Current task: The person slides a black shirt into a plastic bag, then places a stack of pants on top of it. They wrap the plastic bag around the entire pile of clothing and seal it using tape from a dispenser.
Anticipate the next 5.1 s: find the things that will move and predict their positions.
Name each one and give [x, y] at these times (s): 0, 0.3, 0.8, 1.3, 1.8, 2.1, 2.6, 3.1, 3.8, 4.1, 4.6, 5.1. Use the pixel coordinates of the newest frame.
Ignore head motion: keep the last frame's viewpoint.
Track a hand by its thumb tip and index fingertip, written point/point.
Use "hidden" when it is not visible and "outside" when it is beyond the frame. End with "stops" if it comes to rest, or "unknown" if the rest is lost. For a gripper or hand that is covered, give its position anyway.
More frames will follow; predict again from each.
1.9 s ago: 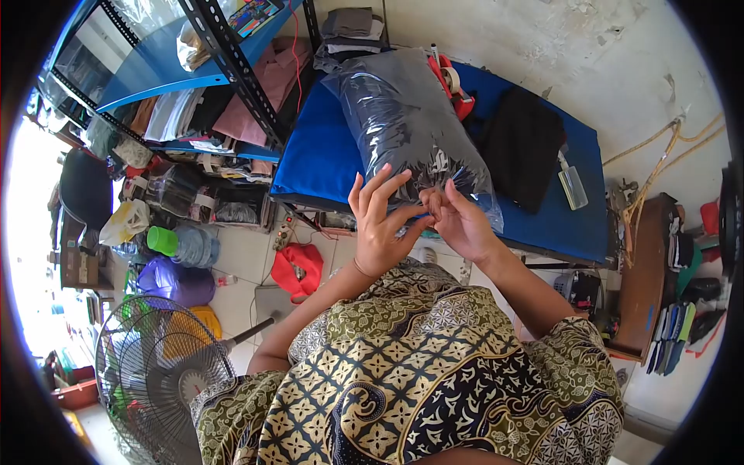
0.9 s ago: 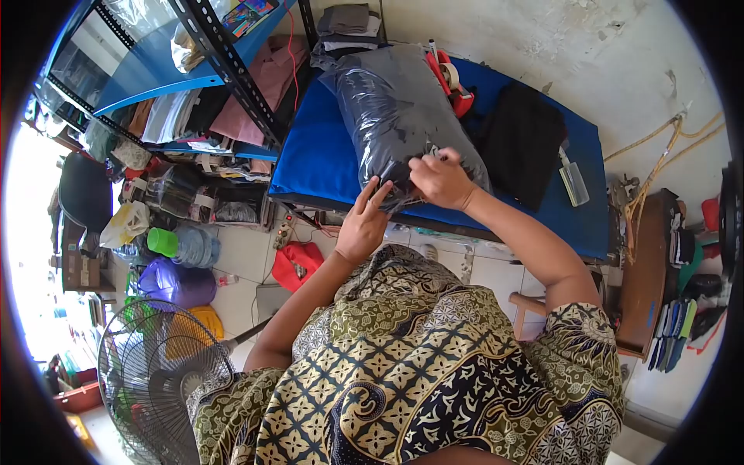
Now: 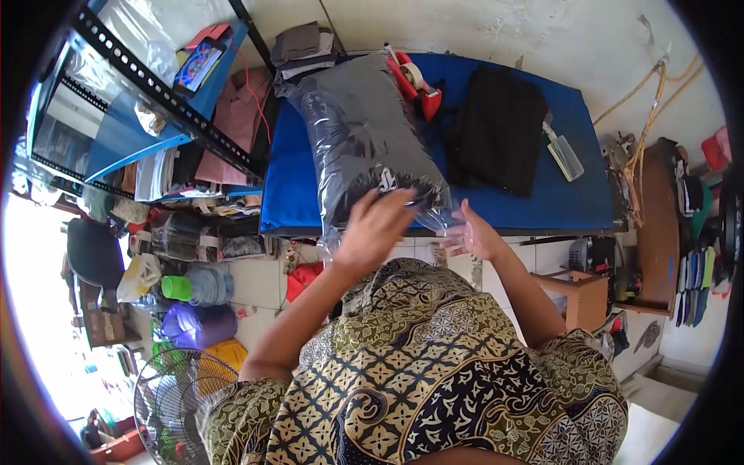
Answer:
clear plastic bag of dark folded clothes: [367, 145] [364, 135] [363, 132] [360, 135] [357, 140] [360, 127] [351, 125] [355, 117] [369, 109] [391, 96] [375, 110] [372, 110]
left hand: [402, 238]/[412, 214] [443, 203]/[446, 195] [453, 207]/[463, 190] [440, 208]/[435, 206] [442, 176]/[437, 174] [444, 160]/[431, 139] [438, 166]/[424, 139] [431, 165]/[418, 140] [435, 163]/[423, 139] [414, 118]/[388, 97] [362, 109]/[335, 97] [362, 109]/[336, 98]
right hand: [456, 212]/[452, 213] [490, 216]/[485, 200] [469, 189]/[466, 196] [455, 197]/[460, 183] [444, 169]/[437, 161] [415, 89]/[430, 79] [440, 82]/[433, 86] [459, 152]/[464, 149] [412, 135]/[419, 135] [421, 75]/[426, 84] [423, 68]/[421, 78] [431, 94]/[436, 108]

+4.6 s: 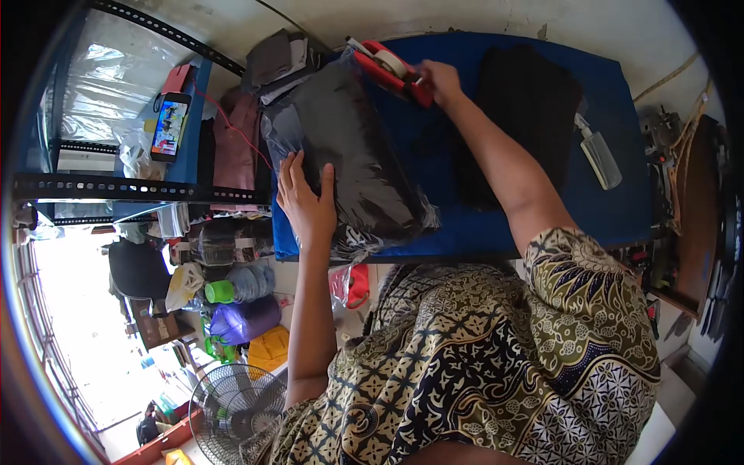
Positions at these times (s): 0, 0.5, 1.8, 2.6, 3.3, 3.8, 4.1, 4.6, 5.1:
clear plastic bag of dark folded clothes: [346, 160] [342, 162] [348, 157] [347, 155] [332, 198] [320, 187] [322, 184] [316, 181] [322, 192]
left hand: [328, 167]/[298, 154] [328, 167]/[300, 155] [328, 166]/[301, 154] [328, 166]/[302, 154] [298, 226]/[282, 205] [425, 153]/[422, 141] [419, 171]/[417, 169] [400, 169]/[407, 161] [399, 170]/[413, 155]
right hand: [418, 63]/[418, 75] [433, 92]/[442, 109] [442, 228]/[451, 209] [431, 209]/[433, 205] [398, 199]/[409, 170] [455, 163]/[453, 162] [443, 72]/[443, 74] [442, 87]/[440, 98] [434, 94]/[438, 109]

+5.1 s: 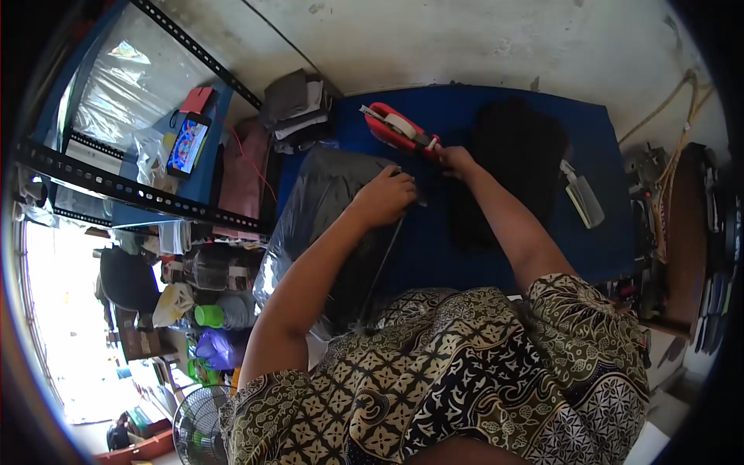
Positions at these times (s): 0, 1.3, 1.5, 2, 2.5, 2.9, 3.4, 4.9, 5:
clear plastic bag of dark folded clothes: [329, 227] [329, 233] [333, 231] [339, 229] [339, 241] [333, 233] [336, 232] [341, 236] [340, 238]
left hand: [400, 212]/[413, 198] [405, 204]/[430, 173] [412, 198]/[431, 165] [324, 167]/[301, 179] [397, 264]/[407, 219] [431, 280]/[430, 270] [440, 275]/[428, 262] [430, 271]/[416, 276] [424, 275]/[415, 279]
right hand: [433, 143]/[436, 158] [408, 204]/[408, 228] [406, 226]/[410, 248] [415, 168]/[408, 171] [453, 158]/[453, 158] [431, 121]/[433, 134] [435, 159]/[440, 169] [463, 251]/[449, 234] [471, 271]/[468, 261]

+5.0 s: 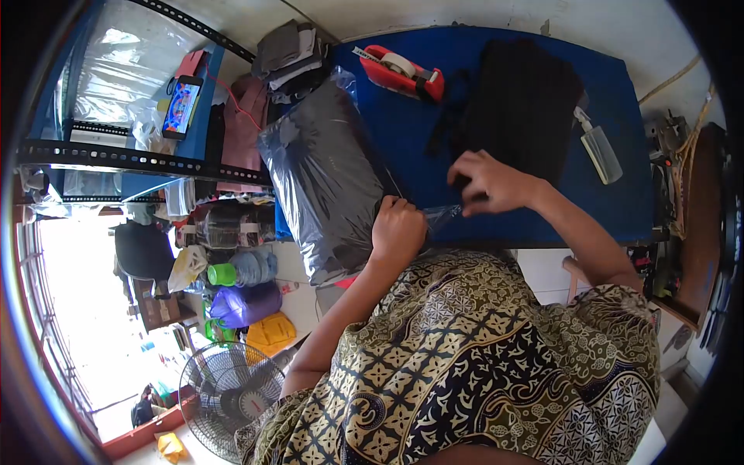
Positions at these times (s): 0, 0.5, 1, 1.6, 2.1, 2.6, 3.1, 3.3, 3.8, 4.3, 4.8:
clear plastic bag of dark folded clothes: [330, 180] [328, 177] [323, 174] [320, 173] [318, 188] [313, 172] [322, 170] [320, 171] [317, 167] [319, 161] [322, 156]
left hand: [421, 219]/[412, 224] [414, 212]/[405, 201] [407, 212]/[398, 200] [405, 220]/[396, 206] [352, 253]/[338, 240] [405, 169]/[402, 161] [408, 167]/[405, 164] [406, 171]/[404, 166] [397, 158]/[399, 155] [391, 177]/[397, 164] [392, 176]/[399, 163]
right hand: [472, 216]/[468, 205] [414, 201]/[414, 186] [407, 203]/[404, 176] [416, 188]/[415, 186] [415, 116]/[416, 118] [424, 192]/[438, 169] [422, 187]/[415, 174] [423, 193]/[413, 178] [410, 179]/[408, 160] [420, 63]/[428, 70] [442, 82]/[452, 97]

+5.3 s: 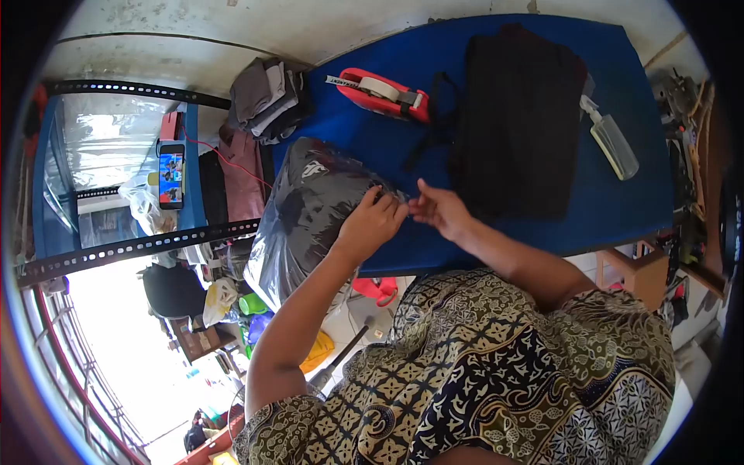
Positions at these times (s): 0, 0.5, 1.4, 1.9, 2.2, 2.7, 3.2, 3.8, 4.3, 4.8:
clear plastic bag of dark folded clothes: [316, 219] [314, 228] [319, 224] [319, 219] [321, 217] [327, 225] [324, 227] [323, 222] [324, 227] [334, 239]
left hand: [391, 220]/[398, 206] [394, 220]/[407, 198] [280, 219]/[264, 211] [279, 220]/[264, 210] [280, 220]/[265, 210] [278, 219]/[265, 212] [279, 219]/[264, 211] [280, 220]/[265, 211] [282, 223]/[265, 213] [296, 262]/[274, 243]
right hand: [420, 178]/[422, 199] [376, 233]/[375, 261] [429, 96]/[439, 111] [427, 98]/[445, 111] [434, 102]/[452, 115] [432, 105]/[452, 119] [426, 148]/[429, 172] [395, 206]/[391, 234] [386, 228]/[390, 233] [411, 90]/[421, 91]

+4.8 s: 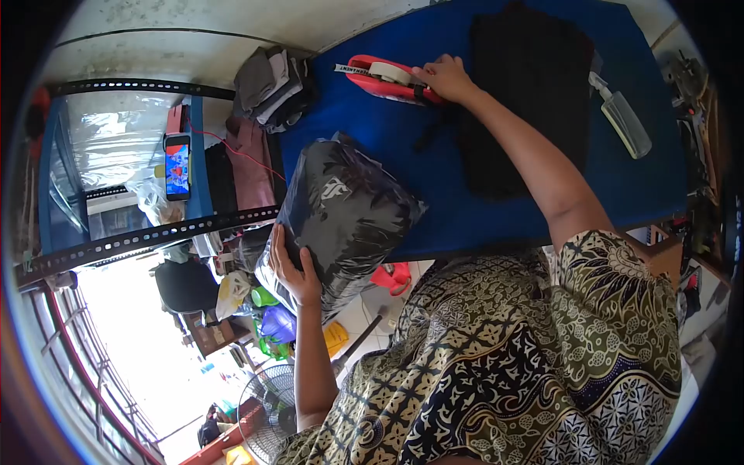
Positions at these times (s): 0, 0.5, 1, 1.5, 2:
right hand: [416, 70]/[426, 71] [441, 75]/[459, 90] [396, 148]/[419, 164] [373, 190]/[407, 191] [380, 175]/[393, 183]

